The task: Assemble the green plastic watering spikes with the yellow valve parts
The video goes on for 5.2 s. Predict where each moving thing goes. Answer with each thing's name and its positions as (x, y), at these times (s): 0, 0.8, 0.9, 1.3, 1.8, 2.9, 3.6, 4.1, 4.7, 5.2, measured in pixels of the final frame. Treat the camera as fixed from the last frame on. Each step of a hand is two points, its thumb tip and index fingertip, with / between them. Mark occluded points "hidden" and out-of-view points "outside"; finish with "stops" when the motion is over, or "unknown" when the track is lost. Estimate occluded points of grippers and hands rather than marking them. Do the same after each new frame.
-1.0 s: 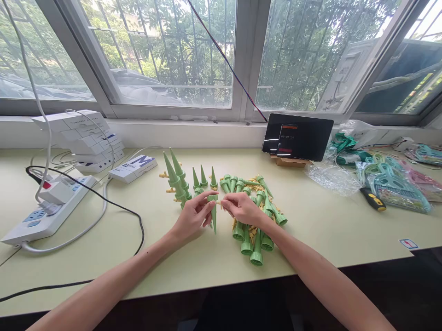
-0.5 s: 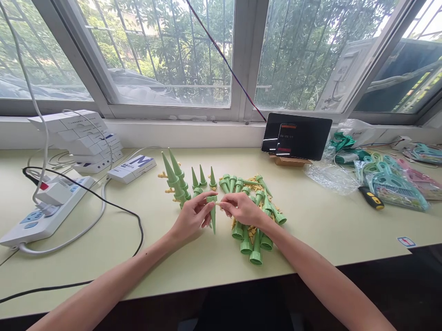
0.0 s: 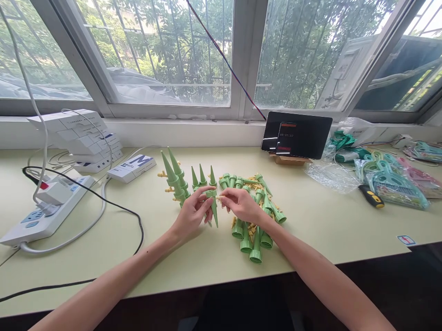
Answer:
left hand: (214, 199)/(216, 190) (214, 201)/(214, 201) stops

